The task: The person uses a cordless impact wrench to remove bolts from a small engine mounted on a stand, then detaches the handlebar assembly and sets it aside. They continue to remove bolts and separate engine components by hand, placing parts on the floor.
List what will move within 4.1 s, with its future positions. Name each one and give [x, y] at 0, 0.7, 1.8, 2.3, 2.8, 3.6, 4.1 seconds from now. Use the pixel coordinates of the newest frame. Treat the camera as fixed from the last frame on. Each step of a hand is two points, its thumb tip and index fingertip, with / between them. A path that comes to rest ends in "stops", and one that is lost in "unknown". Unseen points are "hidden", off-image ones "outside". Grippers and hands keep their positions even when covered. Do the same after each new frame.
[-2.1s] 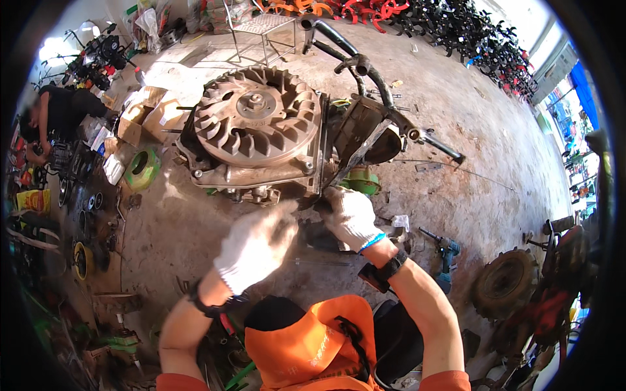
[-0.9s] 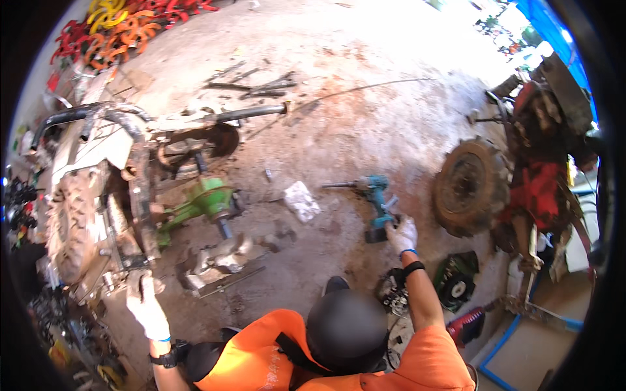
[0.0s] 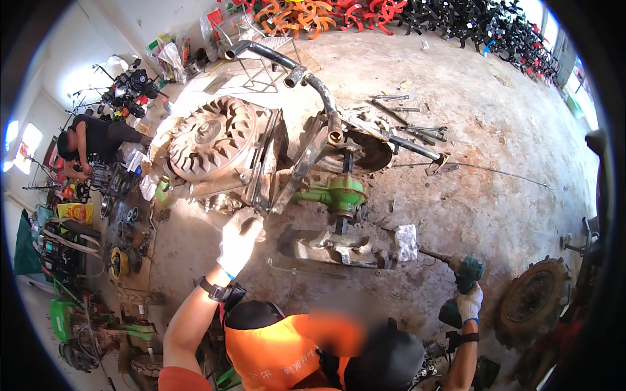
teal cordless impact wrench: [467, 275] [445, 293] [430, 306] [430, 306] [430, 306] [430, 306] hidden
black tubular handlebar frame with mounting plate: [315, 122] [315, 122] [315, 122] [315, 122] [324, 112] [307, 123] [314, 121]
silver spanner: hidden hidden hidden [267, 228] [277, 222] [274, 217] [228, 209]
left hand: [259, 222]/[258, 216] [250, 219]/[252, 210] [272, 239]/[269, 218] [257, 241]/[265, 236] [273, 238]/[284, 242] [271, 251]/[266, 224] [224, 229]/[222, 209]
right hand: [458, 290]/[467, 279] [427, 301]/[436, 295] [472, 250]/[474, 247] [308, 230]/[304, 214] [320, 201]/[335, 184] [295, 210]/[310, 209] [290, 215]/[304, 210]

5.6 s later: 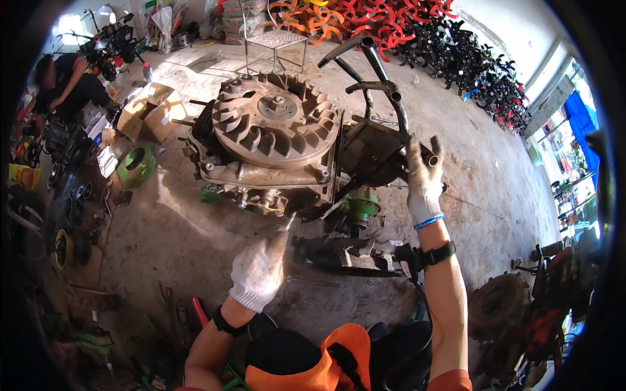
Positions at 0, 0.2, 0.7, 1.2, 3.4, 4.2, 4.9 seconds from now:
left hand: [276, 255]/[282, 232] [279, 255]/[287, 230] [297, 219]/[296, 217] [292, 219]/[291, 209] [273, 242]/[276, 232] [304, 198]/[300, 195] [284, 237]/[283, 227]
right hand: [418, 140]/[421, 137] [414, 138]/[411, 134] [407, 140]/[403, 134] [406, 140]/[403, 134] [410, 141]/[406, 135] [409, 140]/[406, 135] [349, 216]/[352, 215]

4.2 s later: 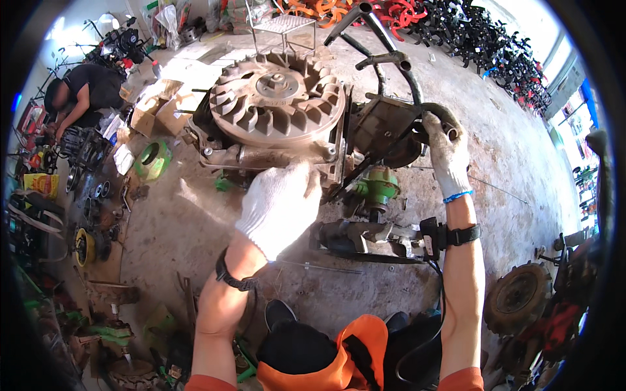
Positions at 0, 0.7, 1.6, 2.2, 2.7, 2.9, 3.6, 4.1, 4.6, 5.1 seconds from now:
black tubular handlebar frame with mounting plate: [386, 108] [396, 111] [394, 111] [391, 111] [392, 111] [392, 111] [395, 110] [399, 101] [390, 106] [399, 110]
silver spanner: [299, 206] [304, 204] [298, 205] [295, 206] [305, 211] [308, 210] [313, 209] [311, 211] [309, 213] [306, 215]
left hand: [312, 180]/[308, 176] [293, 222]/[292, 212] [316, 209]/[314, 201] [282, 229]/[281, 219] [299, 240]/[300, 230] [299, 237]/[302, 227] [301, 244]/[309, 228] [327, 226]/[323, 203] [314, 198]/[310, 192] [313, 241]/[307, 224]
right hand: [425, 115]/[422, 110] [364, 198]/[367, 197] [339, 204]/[346, 189] [336, 205]/[341, 191] [338, 204]/[344, 193] [340, 205]/[346, 195] [347, 207]/[349, 196] [364, 199]/[364, 189] [350, 194]/[352, 183] [351, 203]/[352, 198]

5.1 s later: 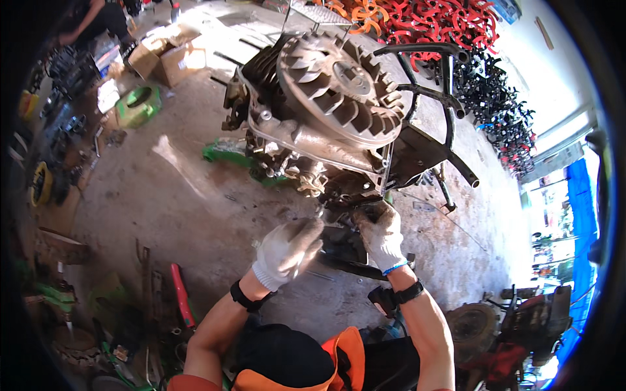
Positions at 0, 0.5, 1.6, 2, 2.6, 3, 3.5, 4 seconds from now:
black tubular handlebar frame with mounting plate: [425, 142] [441, 144] [443, 144] [444, 145] [436, 148] [439, 150] [436, 148] [423, 143]
silver spanner: [319, 215] [339, 212] [339, 215] [331, 223] [318, 237] [323, 229] [328, 219] [333, 211]
left hand: [318, 242]/[321, 224] [327, 237]/[343, 219] [336, 244]/[347, 223] [336, 235]/[348, 220] [329, 242]/[339, 219] [334, 232]/[346, 216] [325, 234]/[329, 223] [317, 209]/[318, 198]
right hand: [355, 213]/[356, 208] [365, 230]/[364, 221] [363, 227]/[361, 216] [368, 225]/[369, 213] [355, 221]/[359, 214] [363, 224]/[362, 221] [355, 219]/[357, 210] [351, 215]/[353, 206]

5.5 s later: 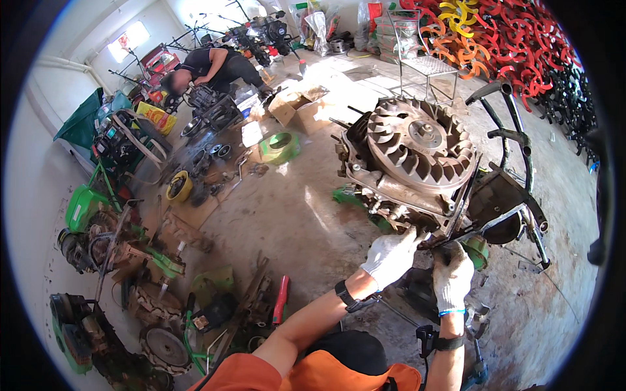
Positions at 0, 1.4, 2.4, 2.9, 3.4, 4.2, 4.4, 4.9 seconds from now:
left hand: [412, 247]/[412, 231] [416, 244]/[414, 232] [414, 246]/[416, 230] [416, 244]/[417, 227] [413, 240]/[411, 228] [408, 239]/[408, 224] [406, 236]/[404, 222] [400, 238]/[405, 224]

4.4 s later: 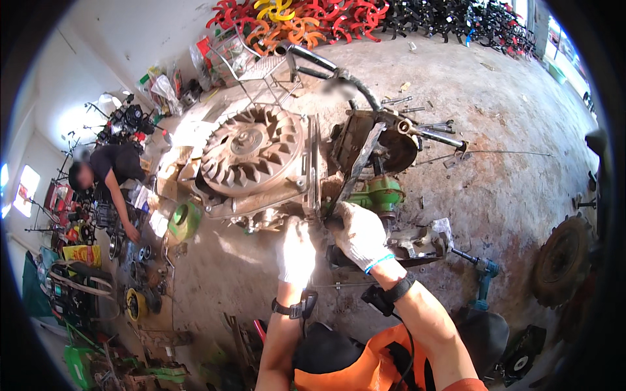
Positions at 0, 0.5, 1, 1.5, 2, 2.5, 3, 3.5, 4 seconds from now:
black tubular handlebar frame with mounting plate: [367, 122] [367, 123] [369, 125] [366, 122] [370, 122] [382, 123] [481, 88] [534, 163] [546, 166]
left hand: [304, 227]/[296, 217] [303, 231]/[298, 217] [305, 228]/[298, 218] [309, 238]/[306, 216] [284, 251]/[290, 245] [321, 24]/[324, 43] outside [561, 122]/[560, 127] [552, 148]/[551, 150]
right hand: [333, 223]/[337, 212] [333, 223]/[339, 211] [339, 217]/[353, 199] [347, 212]/[364, 194] [358, 212]/[371, 197] [342, 214]/[352, 200] [398, 172]/[422, 154] [468, 219]/[467, 208] [509, 224]/[492, 218]

